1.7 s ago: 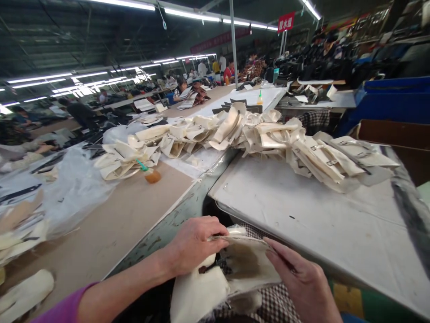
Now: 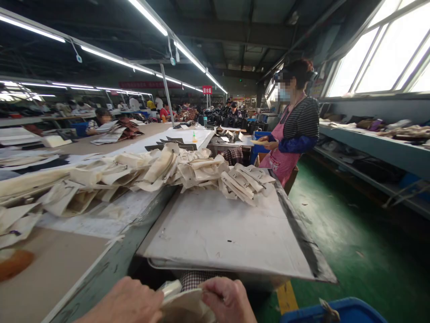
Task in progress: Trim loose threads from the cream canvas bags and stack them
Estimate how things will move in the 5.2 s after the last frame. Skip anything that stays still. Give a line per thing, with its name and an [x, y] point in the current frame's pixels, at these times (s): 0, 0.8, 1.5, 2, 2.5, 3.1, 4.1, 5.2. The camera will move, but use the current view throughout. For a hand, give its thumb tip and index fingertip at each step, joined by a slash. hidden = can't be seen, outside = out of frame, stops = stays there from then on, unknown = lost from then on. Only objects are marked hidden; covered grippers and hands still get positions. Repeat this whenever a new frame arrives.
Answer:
cream canvas bag: [185, 305] outside outside [190, 291] outside [184, 322] outside outside
left hand: [158, 304]/[156, 315] [175, 299]/[166, 316] [198, 262]/[195, 267] [193, 232]/[186, 244] [152, 307]/outside [160, 290]/[167, 270] [164, 281]/[169, 290] [169, 288]/[168, 282]
right hand: [204, 294]/[196, 295] [210, 270]/[205, 274] [203, 257]/[200, 259] [213, 259]/[206, 250] outside [208, 304]/[202, 292] [208, 307]/[200, 295] [179, 292]/[173, 291]

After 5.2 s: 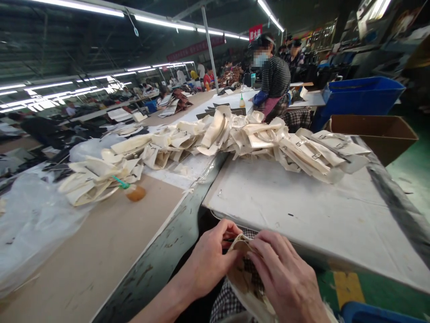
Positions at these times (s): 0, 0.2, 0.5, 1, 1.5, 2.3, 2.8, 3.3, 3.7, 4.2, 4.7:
cream canvas bag: [247, 283] [247, 280] [246, 281] [246, 281] [253, 287] [258, 291] [267, 293] [260, 292] [269, 292] [268, 292] [255, 291]
left hand: [247, 246]/[244, 239] [247, 253]/[244, 242] [244, 249]/[245, 245] [240, 252]/[249, 249] [254, 252]/[257, 250] [250, 247]/[252, 254] [253, 248]/[264, 248] [253, 251]/[259, 254] [254, 249]/[257, 256] [259, 249]/[259, 253] [242, 249]/[246, 253]
right hand: [258, 254]/[250, 250] [259, 255]/[251, 252] [259, 257]/[250, 263] [260, 255]/[258, 269] [258, 248]/[267, 267] [266, 253]/[271, 268] [283, 267]/[279, 276] [278, 263]/[274, 270] [293, 284]/[289, 267] [291, 277]/[277, 262] [276, 274]/[265, 264]

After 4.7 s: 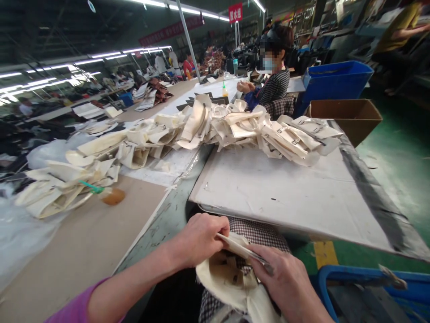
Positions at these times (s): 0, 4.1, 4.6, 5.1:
cream canvas bag: [233, 278] [240, 265] [234, 283] [228, 285]

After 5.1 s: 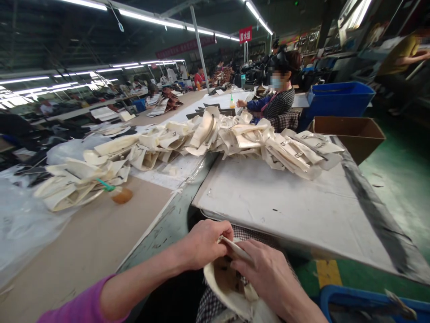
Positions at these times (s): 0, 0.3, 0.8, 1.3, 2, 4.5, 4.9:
cream canvas bag: [230, 285] [227, 282] [224, 285] [224, 286] [227, 287] [276, 251] [260, 256]
left hand: [225, 247]/[230, 246] [218, 243]/[226, 246] [219, 248]/[224, 250] [221, 248]/[226, 247] [224, 245]/[223, 250] [248, 253]/[248, 249] [232, 262]/[233, 259]
right hand: [237, 260]/[234, 257] [236, 251]/[237, 258] [236, 256]/[236, 266] [232, 251]/[227, 253] [233, 254]/[229, 258] unknown

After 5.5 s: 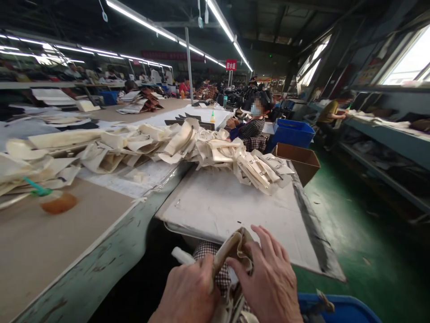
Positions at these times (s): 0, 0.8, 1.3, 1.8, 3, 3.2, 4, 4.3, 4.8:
cream canvas bag: [232, 274] [201, 291] [184, 309] [184, 290] [188, 283] [188, 281] [194, 278] [198, 276] [197, 275]
left hand: [205, 281]/[210, 275] [180, 313]/[179, 307] [186, 269]/[190, 253] [182, 246]/[191, 245] [188, 244]/[191, 247] [188, 244]/[193, 241] [195, 240]/[201, 242] [199, 236]/[202, 241] [198, 236]/[200, 242]
right hand: [235, 257]/[244, 249] [224, 258]/[216, 266] [200, 255]/[191, 261] [197, 249]/[191, 258] [203, 244]/[195, 247] [203, 245]/[193, 248] [208, 242]/[204, 239] [210, 237]/[205, 234] [215, 241]/[210, 246]

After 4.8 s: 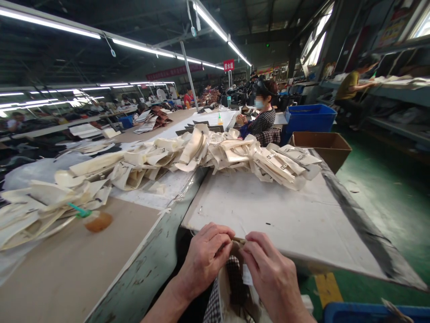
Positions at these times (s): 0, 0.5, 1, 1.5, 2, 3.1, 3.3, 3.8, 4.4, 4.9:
cream canvas bag: [236, 289] [236, 287] [237, 292] [246, 308] [247, 294] [228, 312] [238, 310] [245, 318] [252, 320] [251, 311]
left hand: [230, 243]/[232, 250] [229, 240]/[231, 249] [227, 244]/[215, 243] [233, 285]/[223, 248] [227, 277]/[225, 248] [234, 256]/[244, 257] [250, 275]/[253, 247] [225, 284]/[228, 282] [231, 287]/[229, 280] [223, 274]/[231, 272]
right hand: [249, 248]/[244, 254] [249, 246]/[246, 256] [248, 249]/[249, 257] [232, 253]/[227, 247] [232, 247]/[230, 238] [249, 244]/[250, 255] [260, 243]/[258, 251] [263, 249]/[257, 254] [269, 254]/[263, 258] [266, 255]/[266, 266]

